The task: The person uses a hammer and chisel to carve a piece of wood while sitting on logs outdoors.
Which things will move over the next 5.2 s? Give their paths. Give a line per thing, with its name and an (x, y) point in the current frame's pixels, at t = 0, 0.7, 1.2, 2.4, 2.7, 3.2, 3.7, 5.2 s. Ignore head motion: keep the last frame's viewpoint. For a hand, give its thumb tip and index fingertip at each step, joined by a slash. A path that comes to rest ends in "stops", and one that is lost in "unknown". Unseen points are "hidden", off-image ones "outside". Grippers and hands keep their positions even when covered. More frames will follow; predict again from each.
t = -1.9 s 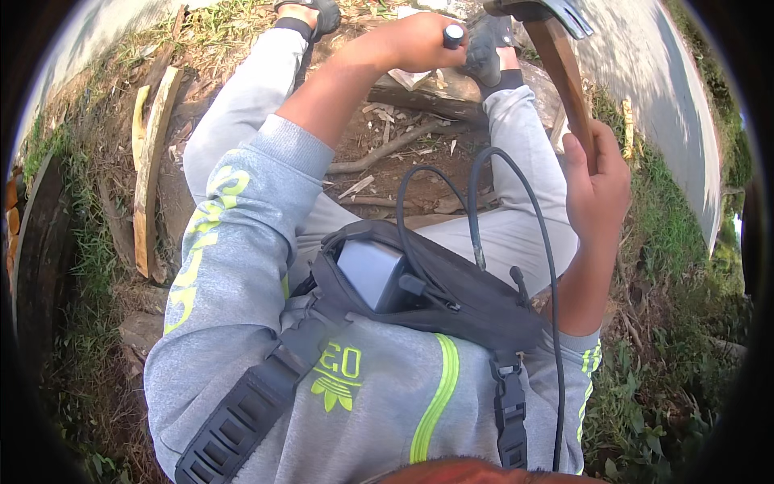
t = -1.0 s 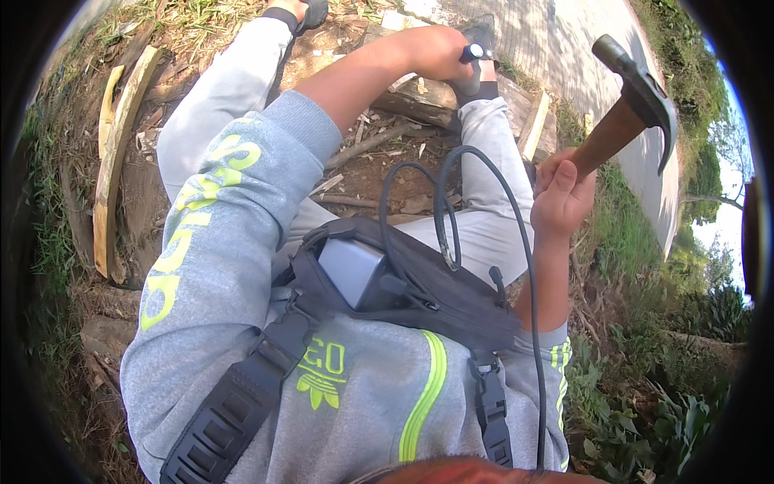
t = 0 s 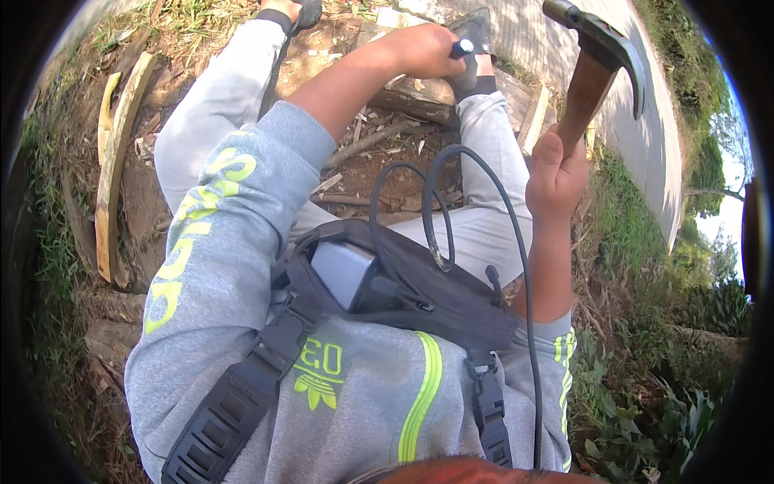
claw hammer with wooden handle: (583, 99) (513, 90) (584, 88) (504, 86) (501, 87) (557, 88) (558, 114) (521, 135)
chisel with blue handle: (457, 51) (447, 55) (447, 49) (440, 54) (439, 55) (438, 50) (404, 41) hidden
left hand: (462, 67)/(446, 65) (455, 69)/(443, 64) (451, 66)/(439, 63) (451, 67)/(438, 61) (451, 66)/(435, 64) (448, 66)/(432, 63) (416, 30)/(415, 44) (451, 39)/(439, 39)
right hand: (547, 131)/(541, 133) (526, 131)/(530, 137) (545, 127)/(545, 137) (523, 124)/(530, 131) (512, 127)/(522, 133) (528, 122)/(530, 131) (546, 140)/(528, 150) (511, 152)/(497, 162)

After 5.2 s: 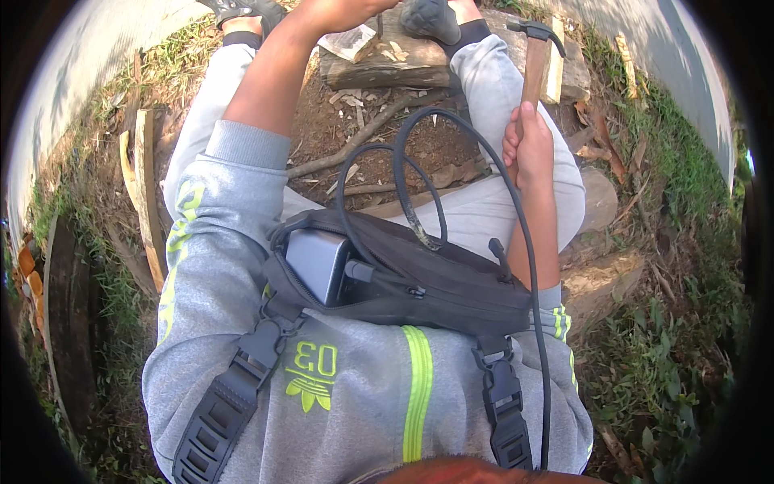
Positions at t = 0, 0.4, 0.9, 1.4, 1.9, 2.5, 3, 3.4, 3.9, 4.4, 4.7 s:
claw hammer with wooden handle: (533, 80) (532, 14) outside outside outside outside outside outside outside outside outside
left hand: outside outside/(401, 3) (410, 2)/outside (419, 3)/outside (416, 1)/outside (415, 2)/outside (423, 0)/outside (422, 0)/outside outside outside outside
right hand: (526, 102)/(513, 119) (538, 40)/(539, 60) outside/(531, 18) (518, 15)/(529, 33) (522, 23)/(531, 39) (525, 27)/(524, 35) (526, 25)/(527, 40) (522, 18)/(525, 30) (512, 10)/(514, 27) (512, 25)/(515, 39) (510, 39)/(514, 48)

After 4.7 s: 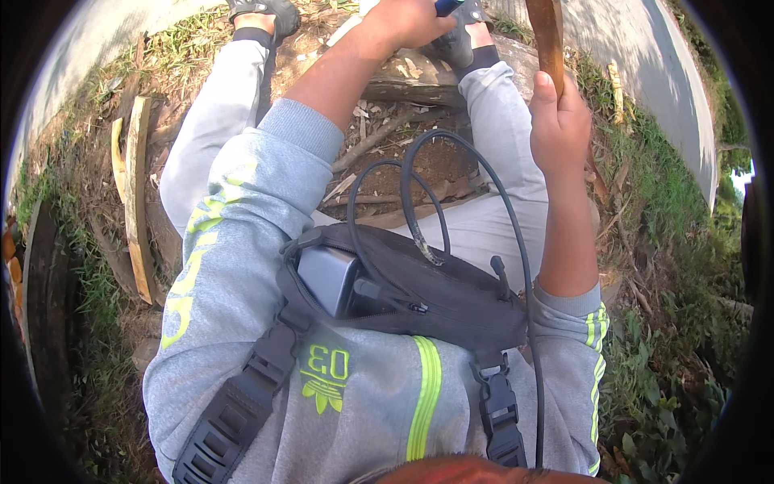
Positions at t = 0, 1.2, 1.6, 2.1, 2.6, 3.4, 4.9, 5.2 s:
claw hammer with wooden handle: (548, 39) (550, 62) (550, 67) (542, 66) (548, 78) (490, 66) (435, 84) (437, 81)
chisel with blue handle: (443, 8) (447, 18) (444, 17) (449, 22) (427, 18) (375, 51) (357, 87) (361, 80)
left hand: (454, 22)/(430, 20) (457, 29)/(428, 28) (456, 28)/(431, 26) (462, 32)/(436, 32) (443, 27)/(422, 26) (397, 50)/(391, 48) (371, 87)/(386, 81) (378, 85)/(391, 79)
right hand: (530, 75)/(528, 81) (541, 90)/(535, 95) (544, 93)/(536, 100) (525, 82)/(517, 90) (530, 95)/(525, 100) (496, 103)/(491, 112) (444, 115)/(444, 110) (447, 112)/(448, 108)

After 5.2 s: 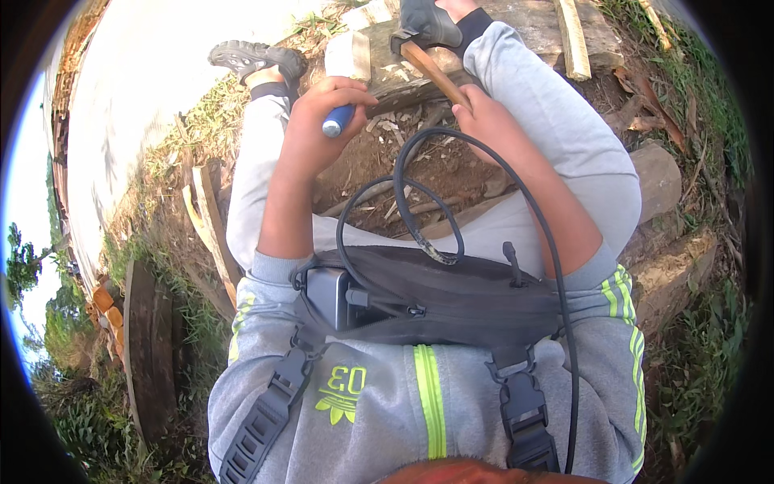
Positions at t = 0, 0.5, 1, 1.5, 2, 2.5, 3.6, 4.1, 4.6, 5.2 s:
claw hammer with wooden handle: (437, 75) (451, 64) (570, 101) (573, 87) (550, 105) (522, 102) (526, 73) (588, 122) (582, 114) (569, 134)
chisel with blue handle: (343, 114) (403, 113) (433, 65) (437, 59) (428, 53) (430, 56) (409, 50) (460, 59) (455, 58) (444, 48)
left hand: (363, 110)/(371, 100) (422, 100)/(407, 107) (441, 72)/(435, 73) (441, 69)/(436, 71) (435, 62)/(430, 67) (435, 63)/(430, 68) (428, 53)/(420, 57) (468, 60)/(457, 67) (461, 57)/(451, 69) (452, 52)/(446, 56)
right hand: (458, 104)/(463, 98) (476, 99)/(478, 100) (539, 138)/(545, 159) (543, 121)/(549, 150) (511, 142)/(519, 162) (495, 147)/(508, 170) (515, 136)/(528, 153) (544, 150)/(545, 176) (545, 149)/(541, 178) (516, 157)/(521, 177)

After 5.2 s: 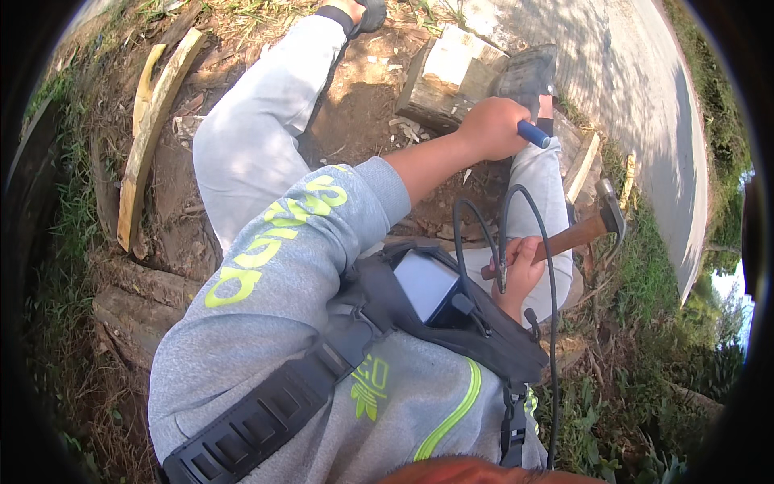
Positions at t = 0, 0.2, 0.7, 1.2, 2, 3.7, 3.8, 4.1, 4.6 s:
claw hammer with wooden handle: (568, 240) (568, 232) (575, 229) (570, 268) (554, 231) (563, 258) (556, 253) (543, 230) (544, 227)
chisel with blue handle: (524, 128) (522, 123) (527, 133) (535, 168) (523, 159) (535, 157) (534, 158) (528, 152) (528, 153)
left hand: (527, 136)/(518, 133) (524, 130)/(513, 128) (534, 138)/(522, 138) (531, 176)/(526, 168) (533, 167)/(520, 162) (534, 164)/(528, 162) (534, 164)/(528, 161) stops
right hand: (528, 232)/(516, 245) (525, 233)/(511, 243) (541, 235)/(529, 249) (535, 257)/(521, 268) (525, 244)/(510, 256) (539, 258)/(519, 265) (536, 258)/(516, 266) (522, 248)/(503, 257) (528, 249)/(509, 259)

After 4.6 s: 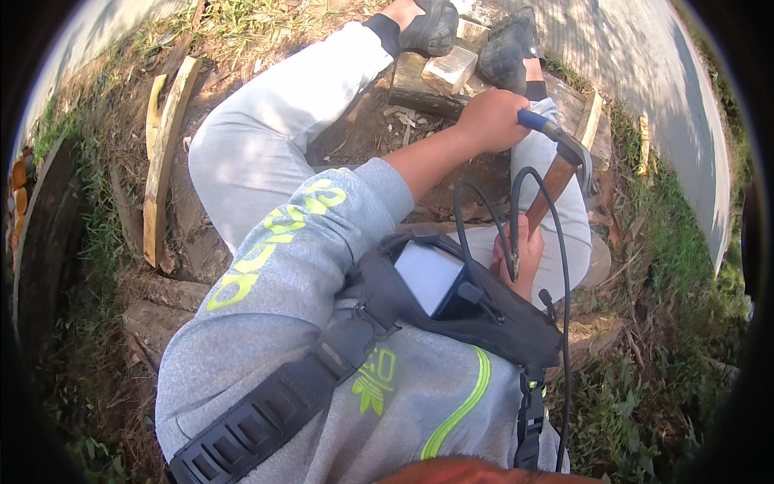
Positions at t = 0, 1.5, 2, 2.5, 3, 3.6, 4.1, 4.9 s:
claw hammer with wooden handle: (549, 190) (579, 211) (573, 201) (557, 188) (587, 213) (564, 181) (573, 193) (572, 194)
left hand: (527, 123)/(520, 121) (530, 128)/(523, 123) (525, 122)/(522, 119) (527, 117)/(519, 116) (530, 117)/(520, 118) (523, 112)/(513, 111) (529, 107)/(521, 108) (535, 114)/(525, 112)
right hand: (534, 215)/(517, 229) (556, 227)/(536, 239) (549, 222)/(531, 234) (539, 214)/(523, 227) (561, 218)/(541, 226) (545, 201)/(525, 214) (555, 209)/(533, 218) (555, 209)/(536, 216)

